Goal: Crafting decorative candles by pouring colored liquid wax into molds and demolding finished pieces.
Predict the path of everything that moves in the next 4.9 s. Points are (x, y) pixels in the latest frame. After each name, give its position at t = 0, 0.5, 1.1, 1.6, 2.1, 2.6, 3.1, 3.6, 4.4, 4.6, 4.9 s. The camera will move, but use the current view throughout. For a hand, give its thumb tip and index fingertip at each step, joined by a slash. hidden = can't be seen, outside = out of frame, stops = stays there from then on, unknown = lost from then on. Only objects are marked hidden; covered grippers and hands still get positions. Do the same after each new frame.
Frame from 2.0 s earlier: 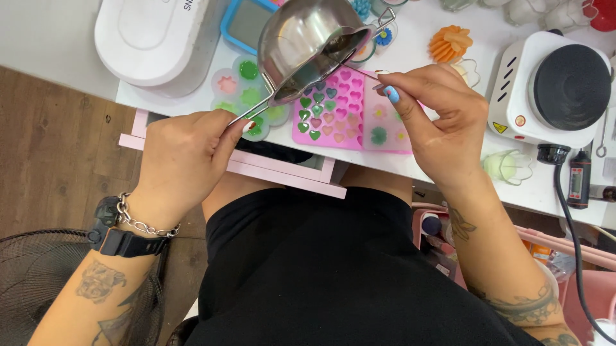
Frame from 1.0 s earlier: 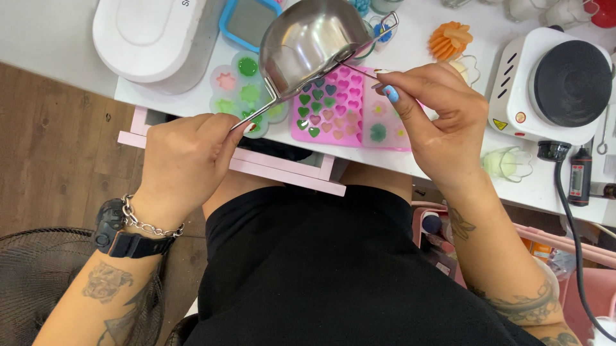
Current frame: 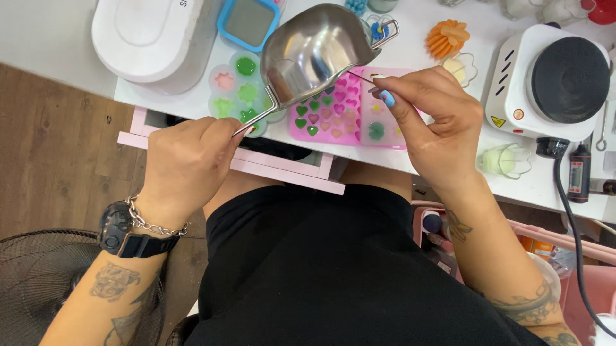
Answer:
steel melting pot with wire handle: (315, 51) (315, 55) (315, 59) (315, 60) (315, 60) (315, 60) (312, 58) (311, 59) (414, 9) (560, 6) outside
long gold stirring spoon: (358, 76) (360, 78) (362, 80) (363, 80) (364, 81) (363, 81) (357, 81) (358, 82) (452, 89) (584, 108) outside
left hand: (243, 131)/(233, 130) (241, 133)/(233, 132) (237, 136)/(233, 133) (238, 136)/(234, 133) (238, 137)/(234, 133) (238, 138)/(234, 134) (237, 136)/(231, 133) (238, 137)/(233, 133) (302, 133)/(300, 126) (404, 113)/(398, 122) (516, 103)/(498, 119)
right hand: (387, 97)/(381, 85) (387, 98)/(381, 86) (387, 99)/(381, 88) (387, 99)/(381, 87) (387, 99)/(381, 88) (386, 99)/(380, 87) (385, 100)/(377, 85) (384, 100)/(376, 86) (494, 134)/(505, 104) (615, 158)/outside outside

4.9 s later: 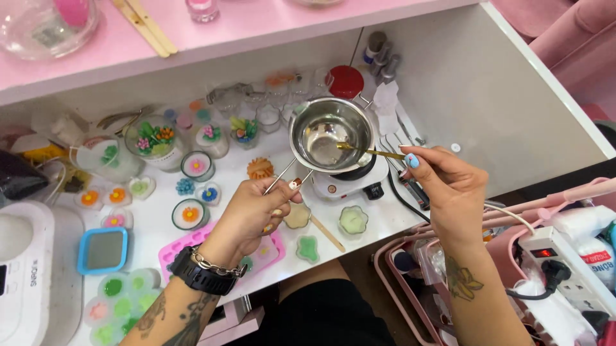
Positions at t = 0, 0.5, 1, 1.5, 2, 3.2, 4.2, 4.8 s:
steel melting pot with wire handle: (332, 136) (359, 141) (353, 141) (347, 141) stops
long gold stirring spoon: (379, 153) (397, 150) (371, 142) stops
gray-green square embossed wax block: (104, 251) (104, 251) (104, 251) (104, 251) (104, 251) hidden hidden (94, 260)
left hand: (291, 186)/(294, 200) (311, 180)/(309, 197) (286, 167)/(291, 184) outside outside (136, 230)/(87, 206) (117, 229)/(89, 210) (99, 268)/(65, 250)
right hand: (408, 161)/(403, 149) (428, 145)/(422, 138) (449, 157)/(452, 143) (362, 273)/(362, 269) (321, 299)/(322, 272) (327, 322)/(311, 296) (326, 311)/(310, 286) (288, 327)/(269, 304)

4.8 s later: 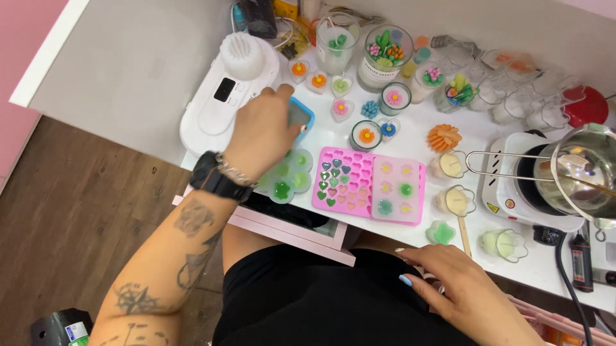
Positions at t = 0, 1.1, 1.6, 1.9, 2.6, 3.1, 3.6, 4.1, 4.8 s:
blue square silicone mold: (299, 116) (379, 180) (377, 197) (374, 198) (398, 211) (408, 217) (385, 216) (355, 200) (348, 242)
gray-green square embossed wax block: (297, 116) (380, 180) (377, 197) (374, 198) (413, 226) (425, 234) (430, 235) (401, 211) (405, 211)
left hand: (298, 126)/(290, 94) (371, 169)/(352, 140) (350, 180)/(353, 168) (345, 183)/(352, 182) (384, 234)/(378, 224) (390, 240)/(390, 226) (362, 222)/(367, 220) (338, 190)/(347, 194) (369, 215)/(364, 189)
right hand: (411, 282)/(403, 252) (396, 198)/(392, 165) (411, 187)/(394, 180) (412, 182)/(393, 186) (395, 173)/(385, 199) (402, 160)/(407, 215) (409, 160)/(398, 195) (407, 163)/(366, 164) (421, 156)/(352, 150)

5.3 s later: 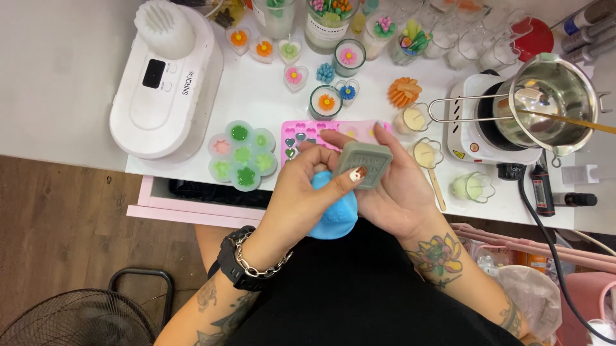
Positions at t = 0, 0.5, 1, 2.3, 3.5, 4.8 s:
blue square silicone mold: (333, 207) (294, 172) (302, 168) (334, 162) (261, 88) (262, 88)
gray-green square embossed wax block: (363, 165) (360, 144) (369, 149) (362, 175) (379, 169) (361, 161)
left hand: (358, 179)/(344, 171) (277, 144)/(284, 135) (295, 156)/(288, 115) (314, 146)/(316, 129) (239, 82)/(237, 73) (332, 157)/(342, 145)
right hand: (374, 128)/(318, 139) (392, 141)/(365, 127) (394, 139)/(367, 128) (382, 171)/(357, 166) (402, 165)/(382, 158) (392, 171)/(384, 165)

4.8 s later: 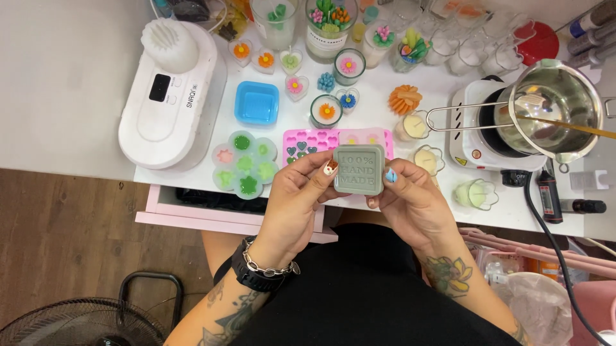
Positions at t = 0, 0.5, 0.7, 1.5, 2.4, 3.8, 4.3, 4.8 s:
gray-green square embossed wax block: (359, 169) (286, 114) (254, 95) (262, 101) stops
left hand: (329, 166)/(340, 154) (268, 118)/(267, 106) (239, 90)/(236, 80) (249, 96)/(244, 89) (333, 220)/(349, 206) (328, 206)/(337, 173) (328, 204)/(339, 171) (315, 176)/(329, 149)
right hand: (390, 178)/(383, 173) (423, 186)/(423, 221) (434, 214)/(438, 243) (428, 212)/(430, 237) (524, 272)/(526, 246) unknown

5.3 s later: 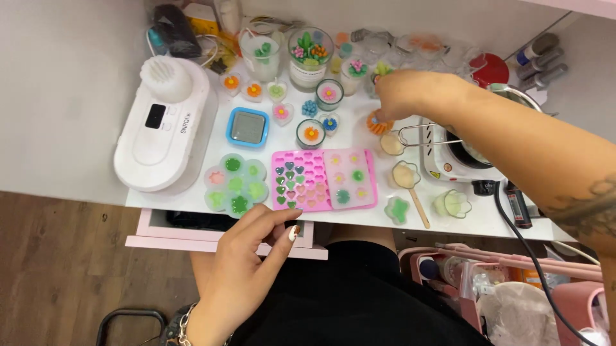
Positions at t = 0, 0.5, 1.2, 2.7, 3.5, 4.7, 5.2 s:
left hand: (293, 233)/(296, 213) (254, 232)/(257, 212) (252, 233)/(255, 215) (288, 215)/(282, 213) (285, 96)/(278, 88) (268, 98)/(255, 96) (292, 86)/(279, 89)
right hand: (383, 120)/(394, 104) (380, 129)/(392, 115) (367, 135)/(376, 116) (509, 278)/(488, 222) (487, 285)/(465, 233) (485, 291)/(467, 244) (490, 294)/(473, 241)

